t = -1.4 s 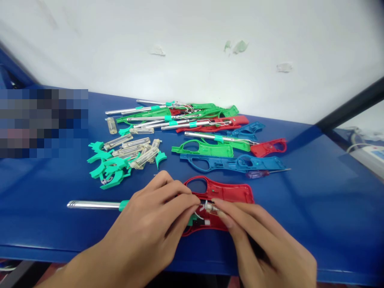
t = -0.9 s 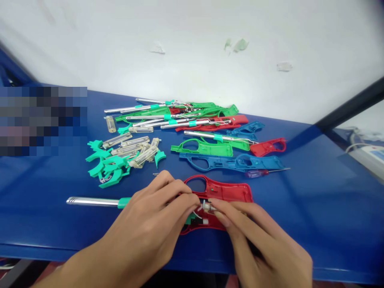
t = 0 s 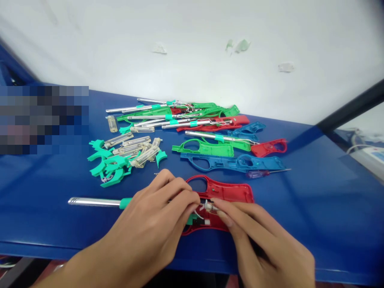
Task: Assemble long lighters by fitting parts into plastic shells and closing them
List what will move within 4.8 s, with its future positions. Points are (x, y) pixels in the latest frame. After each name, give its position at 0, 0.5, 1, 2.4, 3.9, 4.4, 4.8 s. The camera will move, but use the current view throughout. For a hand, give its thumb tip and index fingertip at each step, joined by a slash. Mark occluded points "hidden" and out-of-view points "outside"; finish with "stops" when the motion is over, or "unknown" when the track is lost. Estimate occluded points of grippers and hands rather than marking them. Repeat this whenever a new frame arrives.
left hand: (191, 200)/(200, 210) (188, 200)/(198, 208) (189, 201)/(197, 210) (198, 214)/(208, 217) (195, 218)/(200, 220) (202, 213)/(198, 198) (200, 216)/(198, 205)
right hand: (233, 218)/(212, 206) (233, 217)/(213, 206) (229, 215)/(211, 206) (228, 203)/(222, 204) stops

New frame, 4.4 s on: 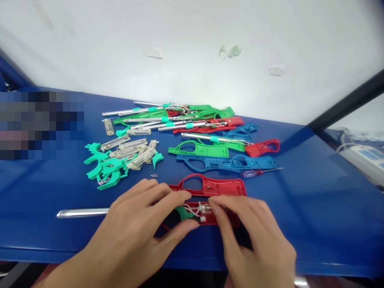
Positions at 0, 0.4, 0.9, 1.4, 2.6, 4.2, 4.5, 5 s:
red shell cover half: (211, 186) (211, 186) (211, 186) (209, 186) (208, 209) (213, 202) (214, 199) (212, 207)
left hand: (196, 213)/(193, 199) (195, 216)/(193, 205) (156, 212)/(173, 208) (158, 215)/(171, 210) (155, 215)/(170, 219) (153, 215)/(169, 216) (153, 214)/(169, 218) (140, 211)/(159, 206)
right hand: (221, 203)/(213, 202) (221, 203)/(214, 202) (253, 206)/(241, 196) (240, 204)/(224, 187) (239, 221)/(229, 209) (244, 216)/(229, 195) (248, 215)/(230, 201) unknown

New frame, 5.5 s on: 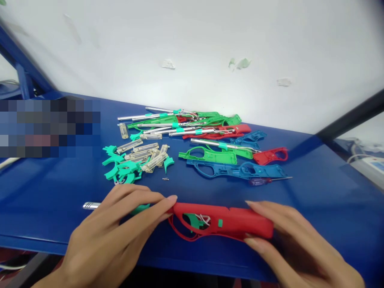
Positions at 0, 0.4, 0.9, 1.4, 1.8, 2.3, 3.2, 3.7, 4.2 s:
red shell cover half: (222, 221) (214, 222) (212, 222) (210, 222) (210, 221) (209, 221) (211, 216) (212, 218) (215, 228)
left hand: (154, 213)/(178, 203) (159, 209)/(173, 202) (154, 213)/(171, 206) (158, 211)/(173, 204) (154, 211)/(172, 205) (152, 214)/(171, 206) (155, 213)/(175, 208) (172, 219)/(192, 202) (174, 211)/(197, 216)
right hand: (250, 225)/(248, 211) (238, 229)/(235, 213) (234, 228)/(230, 213) (231, 227)/(228, 212) (233, 227)/(230, 212) (231, 226)/(227, 212) (235, 229)/(227, 212) (232, 232)/(225, 221) (221, 235)/(215, 222)

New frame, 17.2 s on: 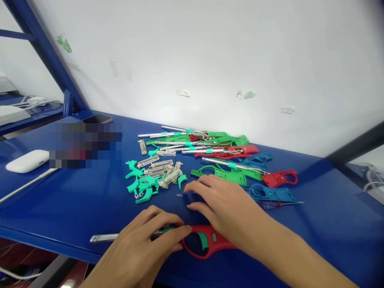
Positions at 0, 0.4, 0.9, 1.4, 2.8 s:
red lighter body with metal tube: (192, 241) (193, 241) (178, 225) (177, 231) (181, 223)
red shell cover half: (217, 240) (219, 241) (204, 222) (207, 229) (208, 230)
small metal screw: (179, 195) (193, 193) (211, 189) (213, 193) (209, 191)
left hand: (174, 232)/(196, 232) (175, 230)/(197, 231) (152, 231)/(176, 217) (173, 237)/(175, 223) (168, 227)/(175, 222)
right hand: (198, 202)/(188, 199) (189, 190)/(186, 195) (214, 178)/(212, 185) (214, 194)/(208, 191) (208, 196)/(204, 192)

